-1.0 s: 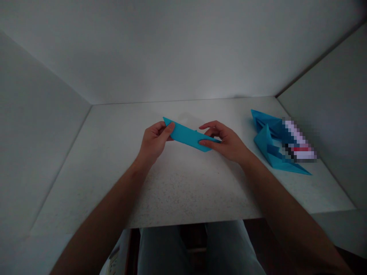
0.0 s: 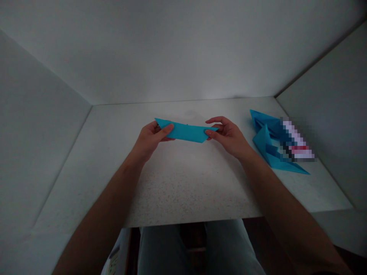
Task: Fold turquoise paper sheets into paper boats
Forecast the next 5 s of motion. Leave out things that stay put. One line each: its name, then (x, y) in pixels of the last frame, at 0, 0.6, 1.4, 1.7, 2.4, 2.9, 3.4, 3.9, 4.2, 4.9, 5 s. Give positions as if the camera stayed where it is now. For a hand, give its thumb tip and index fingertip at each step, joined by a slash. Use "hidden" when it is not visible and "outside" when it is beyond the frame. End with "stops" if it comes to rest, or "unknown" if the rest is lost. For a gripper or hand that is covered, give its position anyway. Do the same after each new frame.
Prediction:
turquoise origami paper boat: (187, 133) (184, 128) (194, 134) (196, 132) (193, 129) (204, 145) (264, 174) (251, 152) (265, 158) (238, 160) (235, 155)
left hand: (173, 123)/(168, 126) (180, 133)/(173, 134) (190, 140)/(183, 137) (191, 139)/(186, 138) (185, 140)/(183, 136) (192, 148)/(188, 143) (180, 191)/(175, 179) (177, 189)/(171, 179) (178, 190)/(168, 176) (178, 192)/(171, 178) (178, 193)/(171, 178)
right hand: (205, 131)/(207, 123) (205, 135)/(206, 123) (194, 141)/(196, 141) (194, 141)/(194, 135) (211, 126)/(207, 123) (228, 167)/(222, 156) (284, 203)/(269, 193) (260, 166)/(256, 157) (276, 177)/(277, 161) (252, 174)/(256, 161) (250, 169)/(249, 159)

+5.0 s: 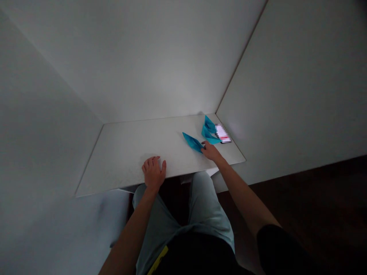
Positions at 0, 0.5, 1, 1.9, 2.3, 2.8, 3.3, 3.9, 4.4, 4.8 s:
turquoise origami paper boat: (193, 143) (167, 133) (168, 132) (171, 134) (169, 130) (167, 129) (165, 130) (170, 131) (165, 137) (168, 135)
left hand: (163, 161)/(159, 157) (163, 136)/(160, 130) (165, 128)/(166, 128) (167, 131)/(166, 128) (164, 129)/(164, 127) (161, 128)/(161, 125) (158, 124)/(159, 126) (162, 128)/(159, 124) (163, 127)/(161, 126) (159, 125)/(158, 127)
right hand: (200, 149)/(200, 144) (174, 141)/(171, 134) (173, 128)/(172, 127) (171, 126)/(172, 131) (176, 123)/(179, 128) (169, 129)/(178, 123) (170, 128)/(170, 130) (171, 127)/(172, 130) (167, 134)/(168, 135) (172, 130)/(175, 133)

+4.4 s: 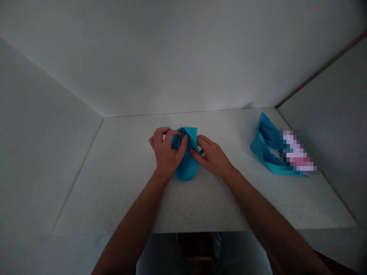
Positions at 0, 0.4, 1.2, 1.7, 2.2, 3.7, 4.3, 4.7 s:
turquoise origami paper boat: (187, 155) (193, 152) (199, 142) (198, 142) (198, 149) (196, 147) (201, 143) (199, 145)
left hand: (184, 136)/(181, 135) (177, 134)/(176, 138) (186, 135)/(180, 130) (187, 137)/(186, 135) (188, 141)/(188, 139) (192, 139)/(191, 136) (198, 144)/(197, 141) (190, 136)/(190, 134)
right hand: (190, 150)/(192, 151) (199, 140)/(204, 145) (207, 131)/(211, 134) (206, 135)/(217, 129) (209, 133)/(206, 134) (202, 150)/(198, 141) (201, 153)/(198, 138) (215, 135)/(203, 130)

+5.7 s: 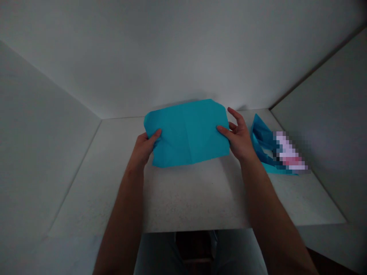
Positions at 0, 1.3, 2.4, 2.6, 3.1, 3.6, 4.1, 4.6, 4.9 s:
turquoise origami paper boat: (188, 134) (108, 179) (75, 200) stops
turquoise origami paper boat: (265, 160) (263, 156) outside outside outside outside outside outside outside
left hand: (163, 129)/(161, 133) (111, 210)/(121, 187) outside/(193, 251) outside outside/(182, 272) outside outside outside/(181, 257) outside
right hand: (216, 128)/(226, 109) (268, 171)/(266, 156) outside outside outside outside outside unknown

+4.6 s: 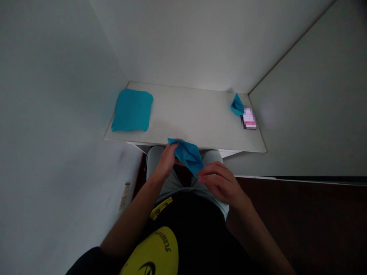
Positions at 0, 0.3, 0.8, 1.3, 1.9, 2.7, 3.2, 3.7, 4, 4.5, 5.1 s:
turquoise origami paper boat: (189, 155) (190, 156) (194, 160) (195, 159) (195, 157) (200, 156) (200, 167) (203, 171) (206, 177) (209, 155) (206, 147)
left hand: (177, 142)/(181, 142) (184, 145)/(186, 143) (193, 151)/(193, 148) (194, 150)/(193, 150) (191, 146)/(194, 148) (191, 163)/(195, 149) (208, 177)/(212, 156) unknown
right hand: (204, 180)/(198, 181) (197, 169)/(192, 165) (197, 165)/(193, 159) (194, 162)/(193, 163) (199, 163)/(198, 164) (212, 155)/(212, 156) (210, 160)/(206, 154) (213, 168)/(212, 163) (215, 171)/(215, 168) (227, 159)/(230, 158) (231, 143)/(234, 144)

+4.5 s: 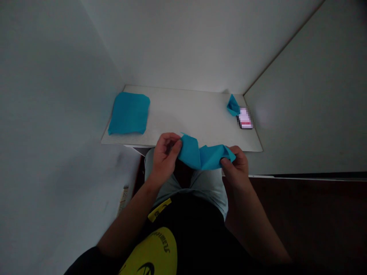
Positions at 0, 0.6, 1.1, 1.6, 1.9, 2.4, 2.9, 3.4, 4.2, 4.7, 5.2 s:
turquoise origami paper boat: (204, 156) (202, 147) (202, 140) (179, 135) (181, 138) (188, 142) (194, 145) (187, 155) (132, 107) (131, 114) (131, 114)
left hand: (182, 140)/(178, 139) (192, 155)/(185, 149) (181, 143)/(176, 142) (182, 147)/(176, 146) (181, 146)/(179, 148) (176, 147)/(173, 144) (171, 149)/(169, 147) (161, 149)/(158, 160) (121, 123)/(120, 127) (137, 134)/(135, 138) (141, 144)/(142, 146)
right hand: (221, 159)/(225, 158) (226, 143)/(229, 144) (227, 148)/(231, 143) (195, 162)/(189, 156) (193, 164)/(186, 155) (206, 154)/(210, 155) (227, 148)/(233, 146) (214, 135)/(212, 140) (220, 140)/(220, 145) (220, 138)/(221, 143) (224, 112)/(227, 108)

